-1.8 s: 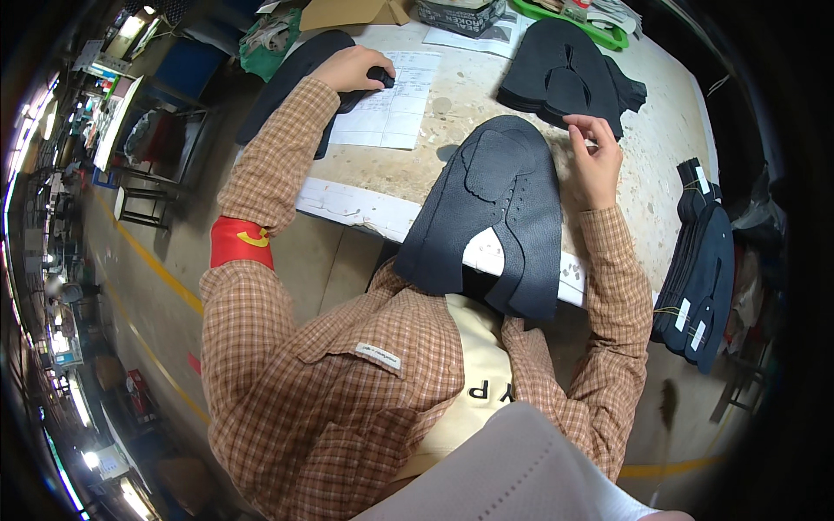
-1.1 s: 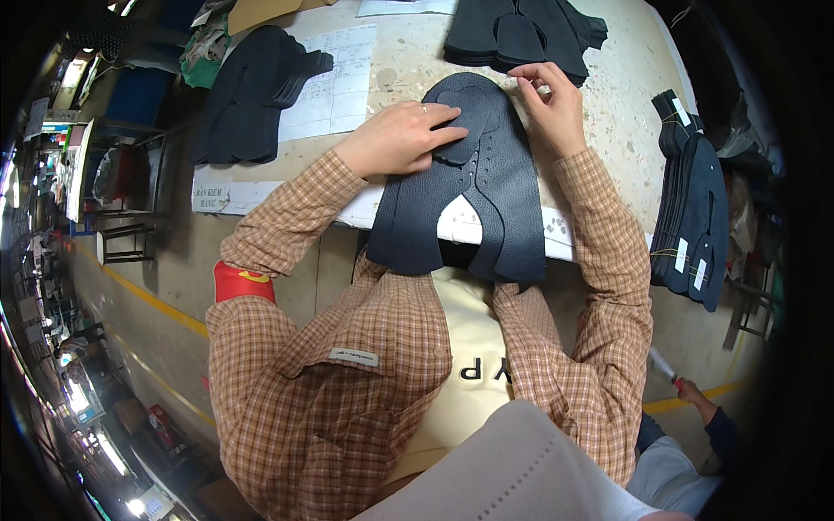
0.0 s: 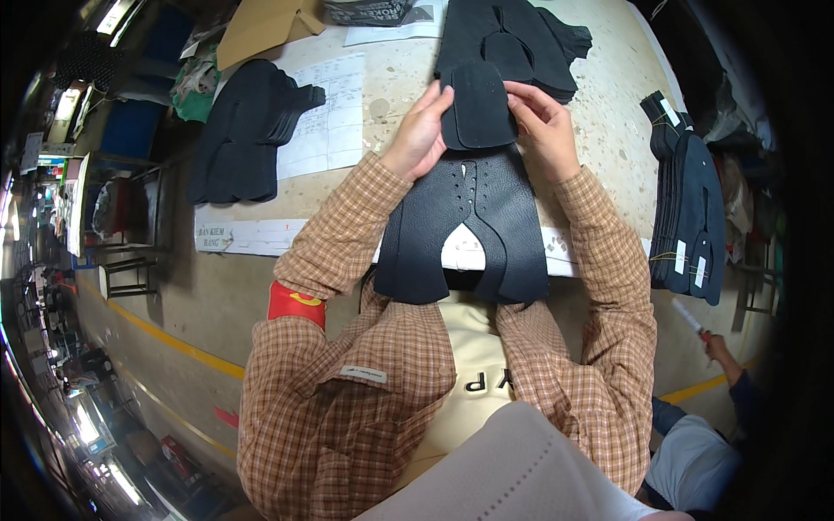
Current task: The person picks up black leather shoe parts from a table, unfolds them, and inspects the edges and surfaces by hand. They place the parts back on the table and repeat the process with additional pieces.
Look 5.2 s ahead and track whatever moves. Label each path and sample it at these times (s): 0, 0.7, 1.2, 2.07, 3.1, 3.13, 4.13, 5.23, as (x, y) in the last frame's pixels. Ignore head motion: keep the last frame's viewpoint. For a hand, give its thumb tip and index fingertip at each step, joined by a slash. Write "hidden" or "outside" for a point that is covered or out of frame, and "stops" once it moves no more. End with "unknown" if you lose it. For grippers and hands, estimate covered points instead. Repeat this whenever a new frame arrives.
small black leather tongue pieces: (477, 107) (347, 102) (227, 169) stops
black leather shoe upper: (468, 202) (468, 202) (468, 202) (471, 197) (506, 206) (506, 200) (482, 198) (483, 199)
black leather shoe upper: (391, 253) (391, 253) (391, 253) (391, 253) (407, 217) (407, 214) (397, 241) (397, 241)
left hand: (448, 86)/(464, 77) (340, 91)/(333, 69) (219, 155)/(217, 149) (368, 75)/(362, 67) (444, 101)/(435, 97) (444, 101)/(438, 97) (475, 99)/(492, 116) (477, 95)/(483, 130)
right hand: (509, 99)/(498, 85) (512, 106)/(501, 94) (504, 107)/(494, 96) (493, 124)/(495, 106) (501, 108)/(493, 90) (503, 109)/(497, 93) (502, 97)/(485, 98) (517, 87)/(489, 108)

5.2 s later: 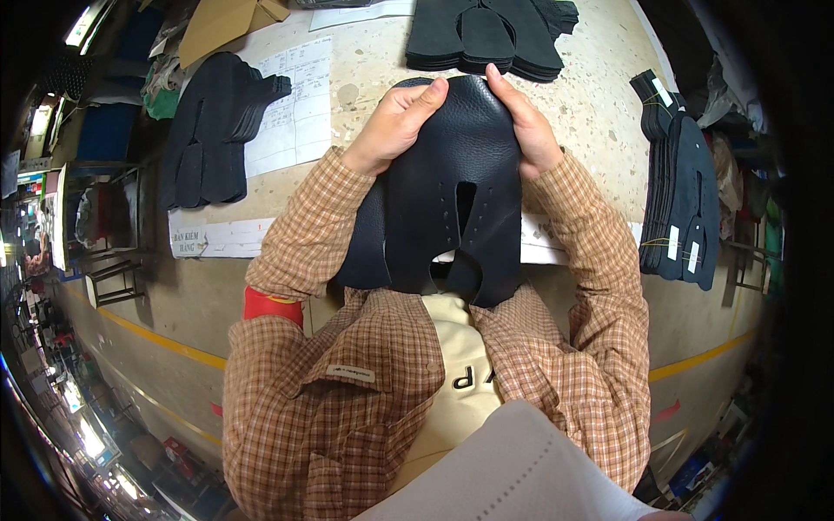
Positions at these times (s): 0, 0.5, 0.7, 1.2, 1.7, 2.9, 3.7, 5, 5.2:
black leather shoe upper: (456, 189) (445, 175) (443, 173) (448, 172) (463, 175) (533, 128) (561, 152) stops
left hand: (444, 82)/(452, 118) (413, 63)/(430, 80) (412, 67)/(429, 87) (419, 62)/(436, 79) (440, 58)/(446, 63) (476, 241)/(467, 206) (247, 196)/(237, 187) (244, 229)/(234, 205) (246, 214)/(235, 192)
right hand: (489, 70)/(458, 94) (473, 81)/(446, 91) (475, 83)/(442, 105) (482, 78)/(444, 106) (489, 82)/(476, 80) (557, 31)/(553, 33) (568, 49)/(572, 44) (494, 56)/(488, 44) (391, 184)/(343, 181)

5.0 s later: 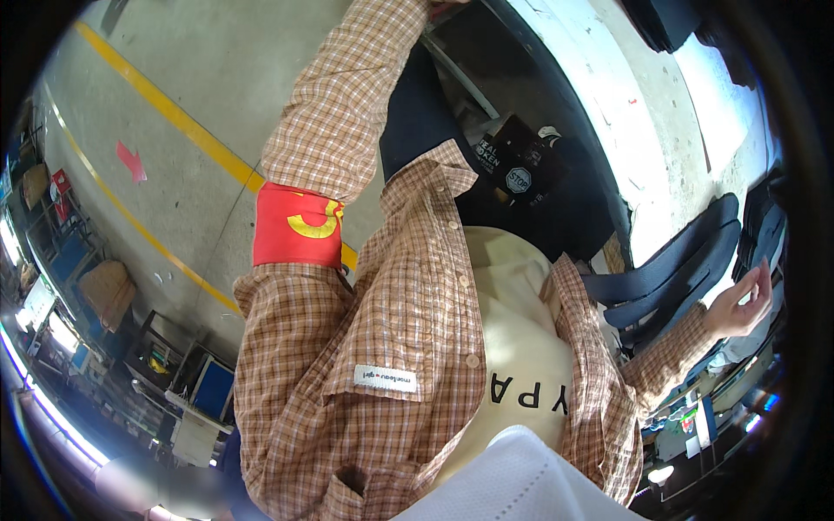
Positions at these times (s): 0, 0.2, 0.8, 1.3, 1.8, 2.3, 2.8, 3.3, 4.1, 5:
clear plastic strip: hidden hidden hidden (504, 150) (504, 150) (504, 150) (503, 140) (506, 144) (405, 49) hidden
left hand: outside outside (509, 92)/(501, 97) (560, 168)/(553, 171) (561, 177)/(556, 183) (555, 165)/(549, 162) (530, 166)/(532, 177) (532, 167)/(546, 182) (224, 15)/(249, 38) (741, 457)/(769, 376)
right hand: (753, 262)/(761, 258) (664, 211)/(665, 162) (740, 278)/(728, 261) (737, 299)/(731, 287) (733, 312)/(723, 295) (733, 311)/(720, 295) (741, 260)/(725, 252) (740, 258)/(722, 251) (735, 221)/(728, 204) unknown

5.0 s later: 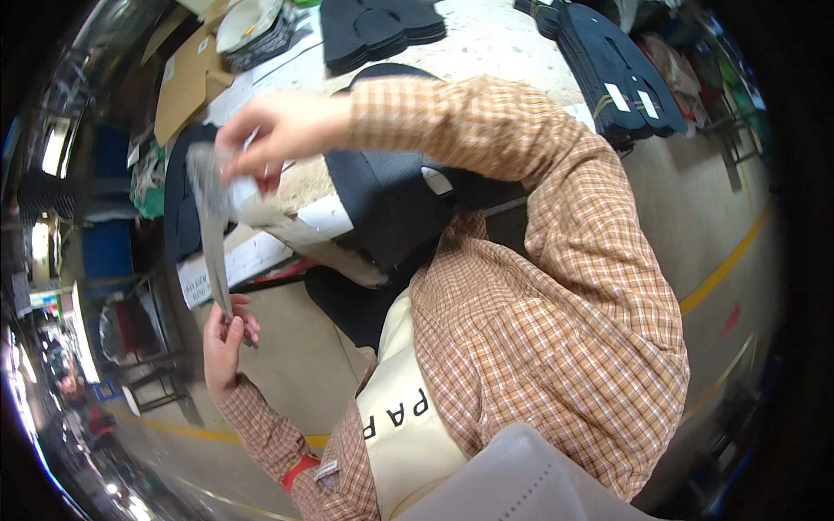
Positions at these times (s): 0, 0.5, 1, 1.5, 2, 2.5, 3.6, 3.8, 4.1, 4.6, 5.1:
black leather shoe upper: (410, 163) (410, 163) (410, 163) (410, 163) (410, 163) (410, 163) (410, 163) (445, 143) (435, 148) (400, 162) (402, 154)
clear plastic strip: (222, 202) (544, 157) (695, 179) (678, 111) (619, 54) hidden hidden hidden hidden hidden hidden
left hand: (243, 314)/(244, 300) (298, 192)/(279, 176) (290, 186)/(279, 178) (320, 214)/(299, 199) (312, 236)/(292, 222) (317, 233)/(302, 210) (381, 276)/(391, 272) (397, 257)/(383, 237) (362, 215)/(361, 192) (339, 139)/(326, 138) (373, 86)/(375, 89)

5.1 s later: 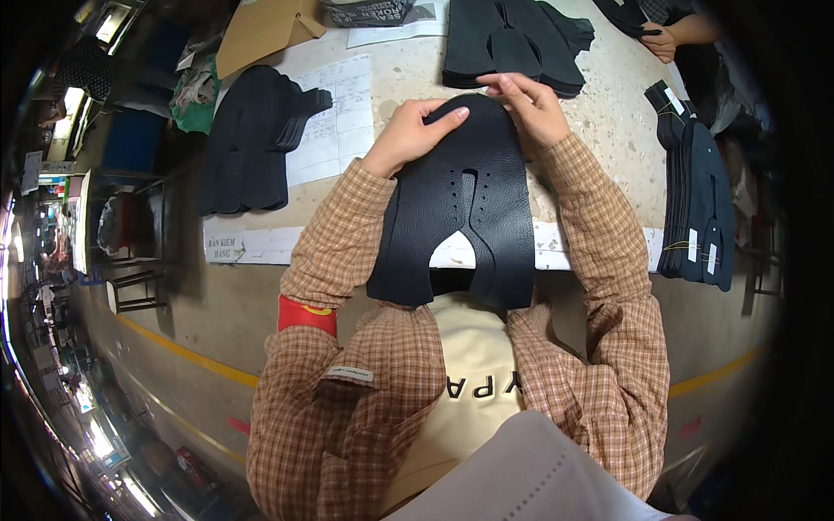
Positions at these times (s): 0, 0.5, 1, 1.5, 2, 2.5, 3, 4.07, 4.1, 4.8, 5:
black leather shoe upper: (463, 198) (468, 190) (473, 190) (476, 188) (462, 190) (455, 180) (454, 180) (465, 193) (464, 193) (460, 198) (453, 197)
left hand: (465, 116)/(464, 114) (450, 88)/(472, 100) (454, 90)/(475, 106) (458, 89)/(479, 104) (448, 79)/(458, 88) (428, 70)/(441, 79) (430, 68)/(442, 80) (462, 79)/(453, 88) (461, 78)/(452, 87) (460, 82)/(461, 87) (446, 75)/(439, 89)
right hand: (498, 80)/(482, 84) (498, 88)/(470, 103) (502, 85)/(471, 109) (508, 77)/(472, 100) (485, 99)/(464, 100) (480, 101)/(452, 118) (484, 101)/(452, 122) (464, 96)/(460, 89) (464, 96)/(459, 90) (459, 100)/(457, 97) (445, 103)/(443, 106)

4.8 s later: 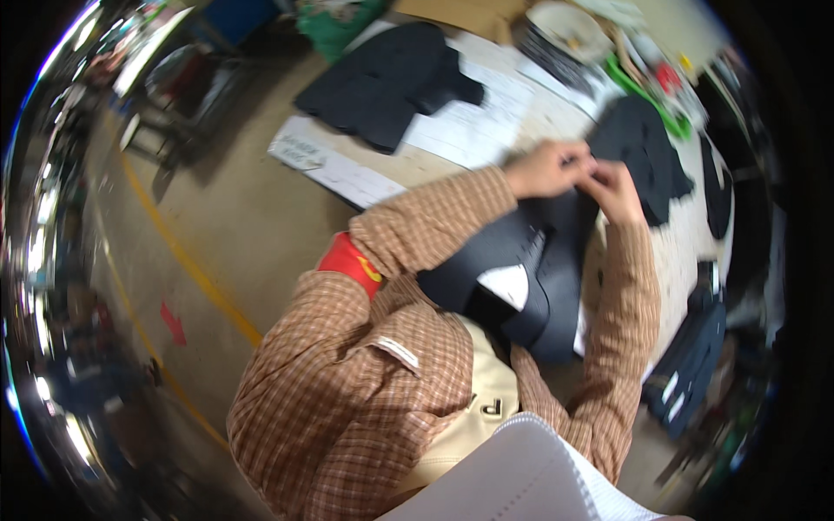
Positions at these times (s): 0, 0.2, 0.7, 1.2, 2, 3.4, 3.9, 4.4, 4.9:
black leather shoe upper: (532, 247) (527, 244) (531, 230) (532, 232) (537, 247) (533, 248) (536, 249) (537, 250) (537, 240)
left hand: (589, 165)/(585, 168) (583, 153)/(569, 158) (564, 136)/(559, 135) (562, 134)/(559, 131) (566, 143)/(567, 145) (540, 228)/(536, 215) (496, 277)/(493, 271) (458, 317)/(457, 317) (533, 181)/(508, 186)
right hand: (575, 176)/(573, 172) (566, 171)/(560, 172) (551, 210)/(548, 209) (544, 275)/(540, 276) (540, 379)/(537, 385) (574, 159)/(577, 164) (579, 157)/(577, 171) (580, 156)/(577, 168) (598, 202)/(597, 188)

